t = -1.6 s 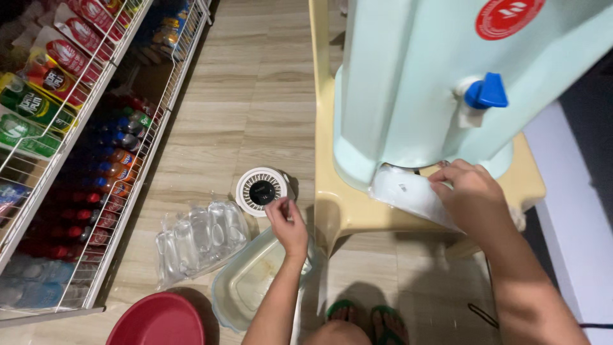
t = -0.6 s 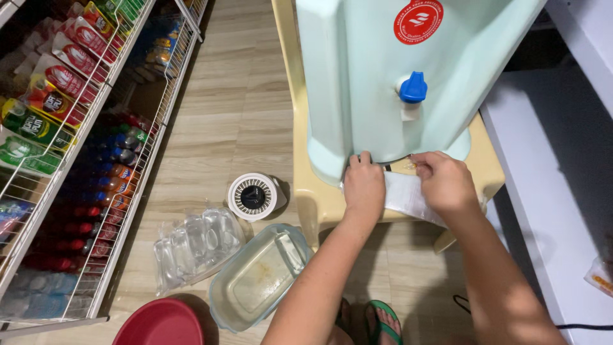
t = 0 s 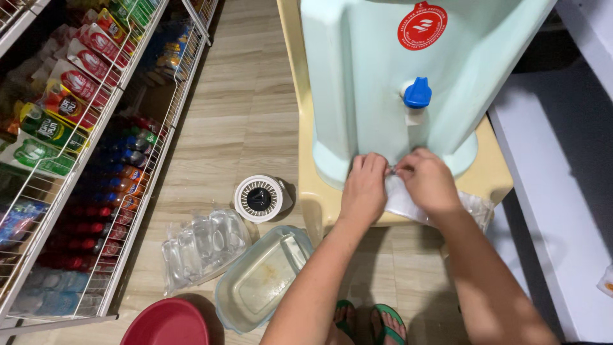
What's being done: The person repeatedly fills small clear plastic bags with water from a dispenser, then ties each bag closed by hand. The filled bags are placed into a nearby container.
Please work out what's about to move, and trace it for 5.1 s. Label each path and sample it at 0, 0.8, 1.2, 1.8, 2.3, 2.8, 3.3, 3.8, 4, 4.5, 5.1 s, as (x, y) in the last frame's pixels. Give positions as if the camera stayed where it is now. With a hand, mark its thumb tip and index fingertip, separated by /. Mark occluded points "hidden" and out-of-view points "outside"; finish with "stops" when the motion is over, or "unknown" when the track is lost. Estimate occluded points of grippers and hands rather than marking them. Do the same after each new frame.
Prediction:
small clear plastic bag: hidden (423, 158) (443, 174) (465, 151) (508, 150) (404, 184) (417, 200) (436, 157) (437, 159) (428, 156) (427, 156)
blue dispenser tap lever: (419, 93) (419, 93) (419, 93) (419, 93) (419, 93) (419, 93) (419, 93) (419, 93) (417, 75) (433, 56) (433, 56)
left hand: (388, 171)/(386, 165) (409, 229)/(407, 182) (437, 214)/(410, 155) (432, 201)/(436, 187) (390, 188)/(396, 175) (384, 157)/(384, 160) (386, 125)/(396, 141) (393, 88)/(396, 105) (398, 91)/(393, 101) (412, 98)/(408, 90) (417, 105)/(406, 95)
right hand: (400, 170)/(400, 167) (480, 125)/(478, 121) (482, 147)/(479, 142) (539, 119)/(527, 120) outside/(608, 126) (408, 165)/(427, 147) (427, 151)/(417, 144) (422, 105)/(435, 106) (427, 75)/(447, 95) (447, 92)/(446, 106) (443, 99)/(443, 99)

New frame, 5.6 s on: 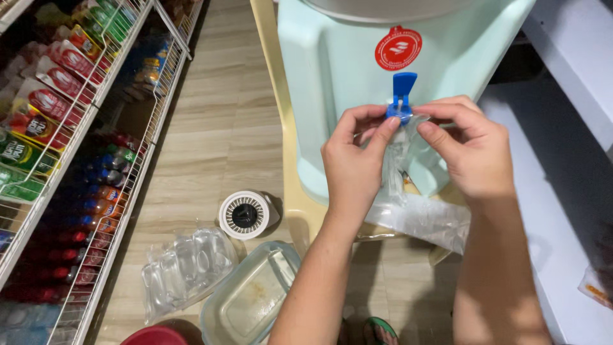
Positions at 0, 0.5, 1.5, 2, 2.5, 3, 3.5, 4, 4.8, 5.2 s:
right hand: (422, 124)/(421, 114) (423, 113)/(425, 110) (421, 110)/(427, 106) stops

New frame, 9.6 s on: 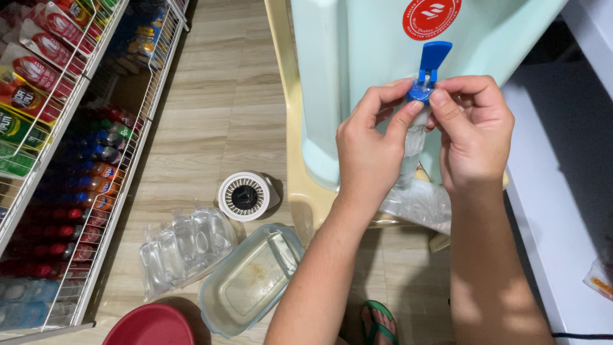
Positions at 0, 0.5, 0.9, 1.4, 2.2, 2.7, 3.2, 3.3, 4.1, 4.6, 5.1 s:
small clear plastic bag: (413, 147) (412, 147) (412, 146) (410, 147) (409, 150) (409, 150) (411, 148) (408, 154) (421, 159) (454, 206) (444, 247)
blue dispenser tap lever: (435, 55) (435, 55) (435, 55) (435, 55) (429, 59) (426, 68) (422, 81) (420, 92) (426, 96) stops
left hand: (416, 103)/(408, 86) (415, 104)/(408, 86) (415, 104)/(407, 86) (412, 106)/(407, 86) (415, 106)/(405, 89) (414, 109)/(392, 88) (412, 110)/(399, 88) (411, 111)/(400, 89) (418, 121)/(414, 115) (466, 144)/(463, 134) (435, 181)/(486, 219)
right hand: (438, 93)/(447, 87) (436, 95)/(447, 87) (436, 97)/(445, 90) (435, 100)/(441, 96) (435, 61)/(430, 44) (430, 68)/(427, 55) (430, 91)/(427, 78) (429, 109)/(426, 93) (465, 135)/(473, 119) (487, 178)/(478, 129) (474, 193)/(464, 200)

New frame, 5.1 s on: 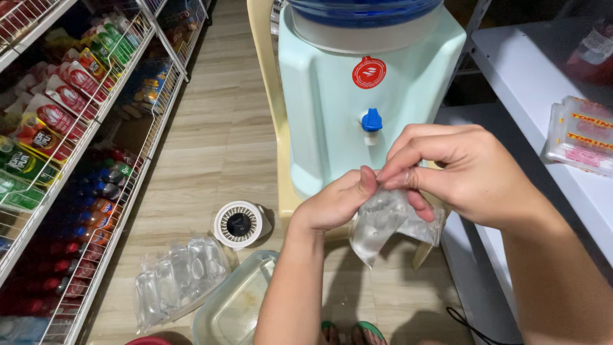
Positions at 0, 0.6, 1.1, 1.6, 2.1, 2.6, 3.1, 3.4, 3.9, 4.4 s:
small clear plastic bag: (379, 218) (378, 220) (392, 204) (359, 181) (328, 174) (341, 175) (356, 181) (345, 214) (362, 212) (343, 222)
left hand: (364, 169)/(412, 201) (400, 171)/(405, 188) (399, 161)/(400, 189) (331, 134)/(348, 154) (272, 141)/(286, 143) (288, 132)/(301, 137) (333, 135)/(343, 147) (371, 153)/(373, 174) (387, 185)/(381, 200) (383, 177)/(379, 192)
right hand: (394, 178)/(389, 184) (402, 154)/(398, 149) (409, 133)/(408, 125) (347, 208)/(381, 177) (351, 216)/(368, 178) (376, 201)/(383, 175) (377, 193)/(363, 196) (398, 194)/(388, 182) (399, 185)/(392, 177) (391, 184)/(379, 166)

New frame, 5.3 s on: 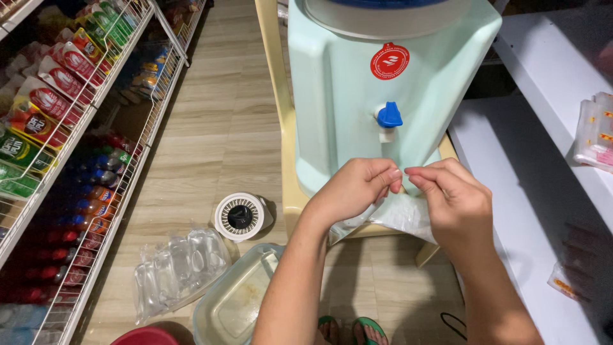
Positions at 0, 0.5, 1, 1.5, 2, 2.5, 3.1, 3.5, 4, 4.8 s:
small clear plastic bag: (352, 222) (367, 220) (390, 235) (385, 233) (379, 188) (379, 185) stops
left hand: (398, 174)/(393, 192) (391, 179)/(410, 183) (396, 196)/(384, 179) (373, 201)/(369, 192) (386, 151)/(369, 168) (361, 152)/(369, 157) (367, 193)/(377, 177) (369, 193)/(379, 176) (376, 191)/(382, 173) (381, 179)/(379, 176)
right hand: (417, 176)/(412, 170) (411, 157)/(407, 155) (396, 161)/(392, 163) (386, 169)/(385, 171) (392, 149)/(393, 152) (379, 145)/(387, 151) (383, 177)/(387, 178) (388, 177)/(388, 175) (386, 176)/(386, 177) (395, 175)/(387, 177)

